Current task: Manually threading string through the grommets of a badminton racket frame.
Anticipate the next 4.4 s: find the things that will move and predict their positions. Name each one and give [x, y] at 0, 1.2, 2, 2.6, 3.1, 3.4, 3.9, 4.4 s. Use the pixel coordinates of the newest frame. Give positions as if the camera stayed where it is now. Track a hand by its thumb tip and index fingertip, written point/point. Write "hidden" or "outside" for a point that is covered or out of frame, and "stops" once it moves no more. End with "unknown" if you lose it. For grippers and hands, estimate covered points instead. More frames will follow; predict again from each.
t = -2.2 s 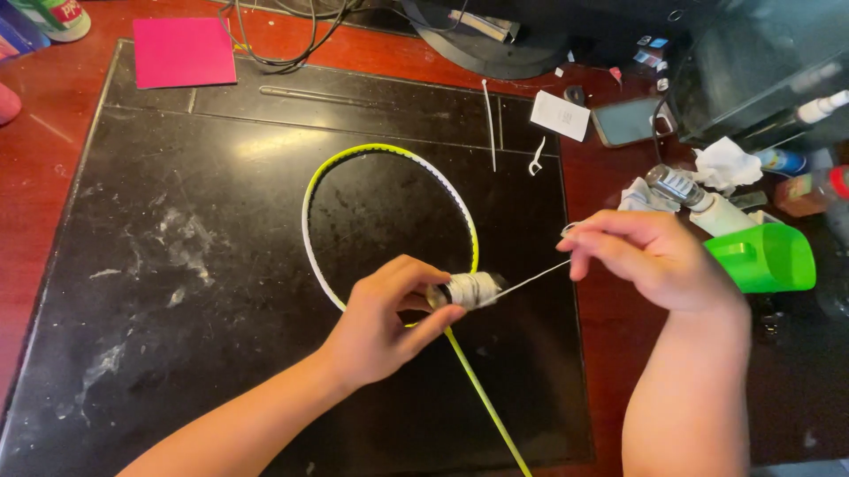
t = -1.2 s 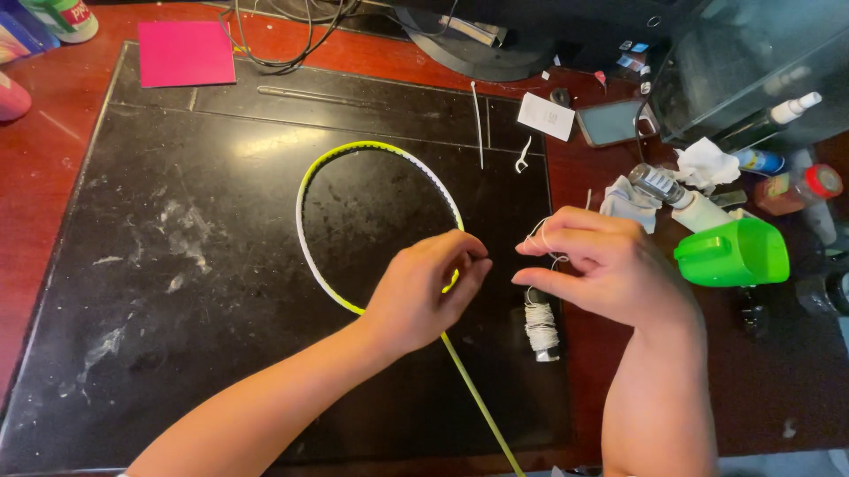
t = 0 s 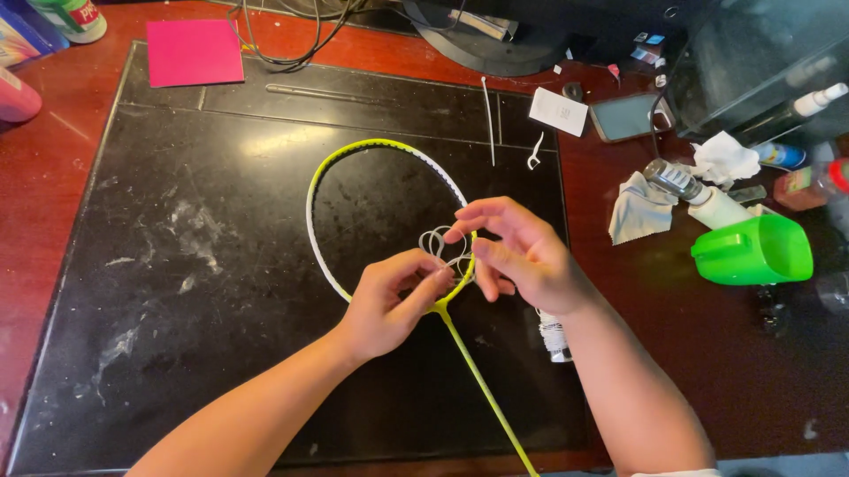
yellow and white badminton racket: [440, 307] [440, 307] [440, 307] [440, 307] [442, 307] [438, 309] [440, 289] [446, 288]
loose length of white string: [444, 249] [489, 287] [465, 298] [480, 309] [487, 285] [471, 288] [490, 321] [483, 322]
left hand: [442, 279]/[447, 279] [430, 268]/[435, 284] [467, 323]/[457, 292] [427, 272]/[425, 273] [443, 323]/[441, 296] [438, 319]/[435, 306] [430, 303]/[444, 277] [438, 304]/[455, 277]
right hand: [481, 244]/[464, 215] [544, 189]/[522, 191] [460, 246]/[428, 226] [452, 280]/[444, 276] [461, 265]/[460, 261] [453, 292]/[457, 287] [465, 311]/[464, 311] [465, 306]/[465, 308]

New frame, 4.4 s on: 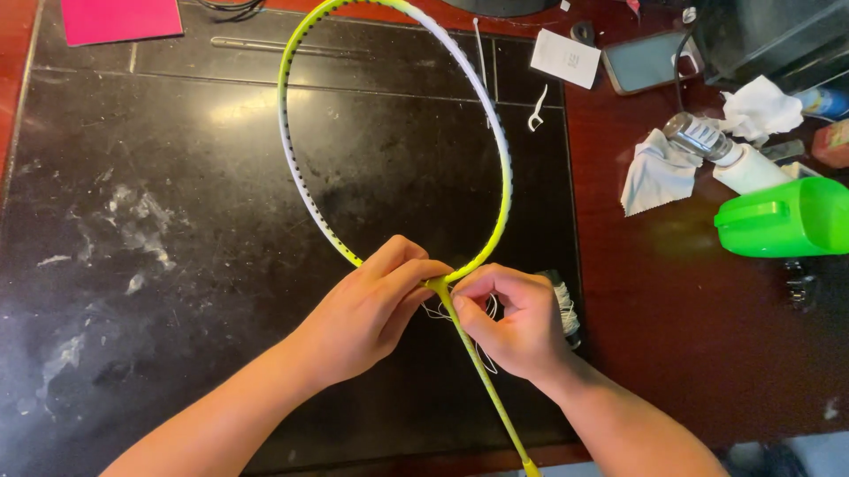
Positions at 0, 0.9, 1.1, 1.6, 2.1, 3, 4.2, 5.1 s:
yellow and white badminton racket: [438, 284] [439, 296] [440, 309] [439, 338] [446, 333] [460, 392] [451, 469] outside
loose length of white string: [480, 318] [483, 338] [484, 341] [406, 293] [390, 264] [389, 298] [433, 368] [444, 429]
left hand: [428, 303]/[446, 273] [432, 319]/[451, 283] [435, 316]/[443, 300] [357, 217]/[347, 209] [314, 172]/[307, 170] [303, 181]/[288, 180] [329, 265]/[349, 240] [426, 269]/[455, 229]
right hand: [460, 300]/[460, 302] [456, 302]/[448, 298] [454, 314]/[444, 311] [456, 354]/[445, 343] [465, 363]/[452, 356] [505, 370]/[484, 320] [370, 266]/[357, 252] [363, 379]/[353, 378]

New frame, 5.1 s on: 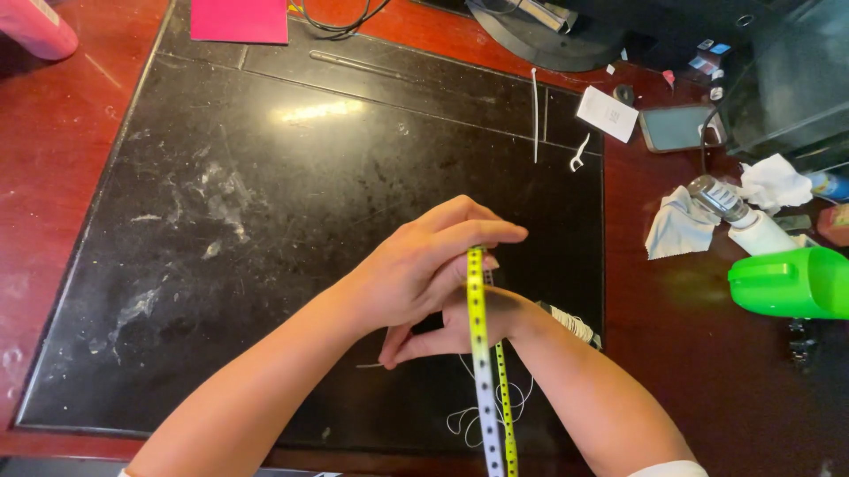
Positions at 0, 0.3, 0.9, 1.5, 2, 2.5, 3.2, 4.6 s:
yellow and white badminton racket: [501, 457] [547, 431] [477, 425] [468, 404] [467, 399] stops
loose length of white string: [471, 417] [506, 417] [468, 369] [447, 357] [463, 349] [448, 346] stops
left hand: [485, 264]/[516, 234] [469, 242]/[469, 218] [400, 259]/[416, 247] [409, 245]/[405, 241] [398, 230]/[414, 221] stops
right hand: [401, 362]/[391, 361] [415, 389]/[398, 389] [444, 259]/[438, 243] [428, 274]/[424, 266] [458, 266]/[460, 265] [443, 268]/[444, 266] [445, 265]/[446, 263] [435, 267]/[435, 263]

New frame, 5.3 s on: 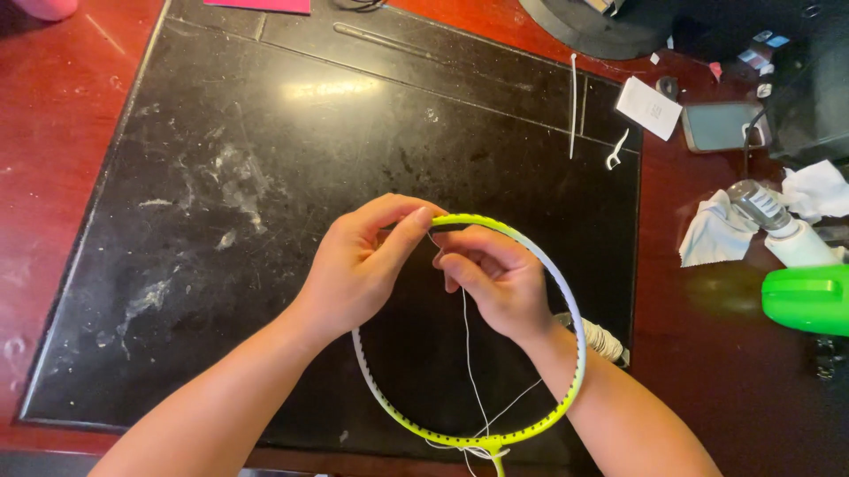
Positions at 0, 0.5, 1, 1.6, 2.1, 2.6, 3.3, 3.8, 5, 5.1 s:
yellow and white badminton racket: [494, 445] [512, 368] [531, 354] [552, 334] [556, 335] [546, 342] [540, 339] [555, 329] [605, 334] [606, 334]
loose length of white string: [471, 364] [447, 287] [443, 267] [383, 255] [435, 287] [466, 311] [447, 298] [369, 272] [422, 317] [422, 317]
left hand: [421, 216]/[438, 218] [343, 166]/[362, 164] [311, 159]/[337, 157] [81, 97]/[90, 96] [342, 251]/[343, 235] [446, 320]/[445, 308] [383, 289]/[389, 280] [214, 173]/[220, 141] [322, 264]/[326, 250] [323, 266]/[326, 252]
right hand: [461, 256]/[452, 240] [586, 224]/[527, 216] [536, 357]/[529, 345] [559, 347]/[543, 346] [557, 348]/[528, 324] [563, 344]/[550, 355] [560, 350]/[538, 342] [571, 341]/[549, 333] [621, 346]/[598, 332] [621, 346]/[599, 332]

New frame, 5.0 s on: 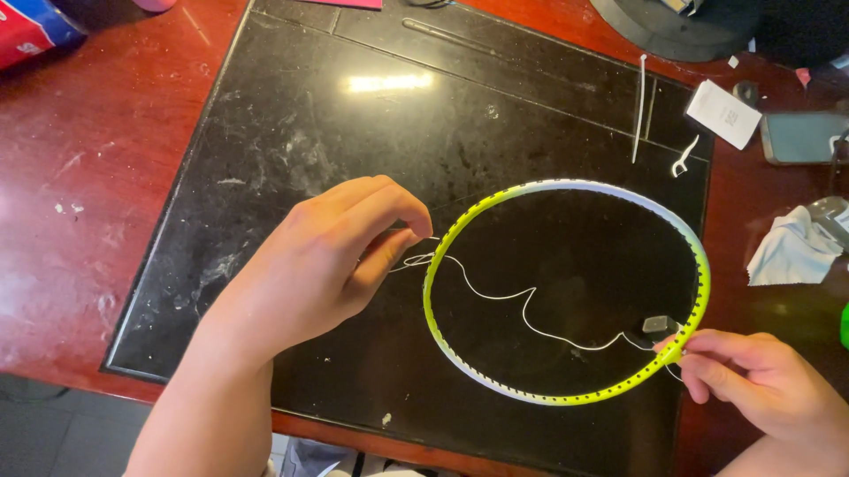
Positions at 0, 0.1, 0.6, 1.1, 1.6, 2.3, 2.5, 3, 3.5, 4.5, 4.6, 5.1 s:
yellow and white badminton racket: [674, 351] [674, 351] [676, 356] [667, 354] [661, 347] [676, 351] [670, 351] [665, 354] [658, 346] [627, 332] [627, 332] [617, 338]
loose length of white string: [504, 297] [502, 297] [508, 303] [501, 301] [502, 282] [494, 266] [410, 257] [502, 265] [515, 286] [478, 271] stops
left hand: [411, 239]/[417, 225] [411, 242]/[416, 228] [410, 248]/[417, 231] [426, 246]/[416, 226] [429, 232]/[414, 216] [437, 230]/[430, 206] [433, 230]/[428, 207] [435, 232]/[431, 214] [427, 229]/[440, 218] [608, 345]/[608, 331] [607, 347]/[603, 334] [598, 354]/[590, 342]
right hand: [692, 366]/[666, 348] [692, 366]/[666, 349] [695, 369]/[665, 347] [686, 368]/[660, 348] [674, 358]/[652, 339] [558, 301]/[564, 282] [460, 262]/[466, 244] [564, 289]/[574, 289] [665, 343]/[672, 333] [631, 341]/[633, 333] [631, 342]/[633, 332] [639, 349]/[638, 326]

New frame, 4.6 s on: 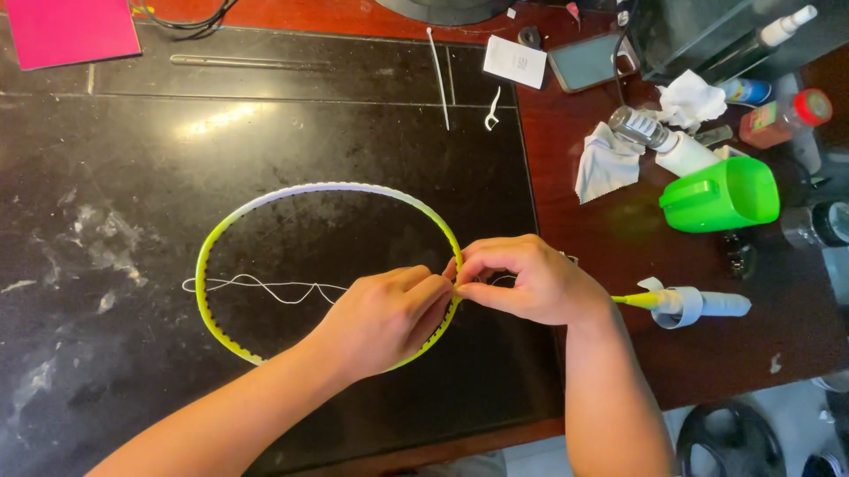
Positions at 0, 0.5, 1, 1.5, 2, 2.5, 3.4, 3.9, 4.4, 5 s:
yellow and white badminton racket: [459, 289] [464, 295] [463, 294] [464, 294] [464, 294] [463, 296] [473, 305] [476, 310] [468, 312] [457, 304]
loose length of white string: [305, 285] [308, 284] [309, 284] [309, 286] [310, 289] [314, 295] [320, 303] [326, 303] [405, 306] [346, 291]
left hand: [447, 309]/[437, 300] [443, 318]/[432, 310] [442, 314]/[435, 306] [444, 309]/[438, 302] [443, 312]/[435, 308] [450, 305]/[442, 293] [462, 302]/[457, 301] [469, 309]/[459, 307] [404, 237]/[390, 209] [219, 210]/[232, 223]
right hand: [466, 296]/[466, 286] [484, 297]/[476, 277] [484, 298]/[477, 277] [483, 298]/[479, 279] [482, 299]/[477, 278] [480, 300]/[474, 277] [485, 297]/[483, 293] [489, 311]/[492, 307] [480, 305]/[482, 300] [493, 284]/[494, 282]

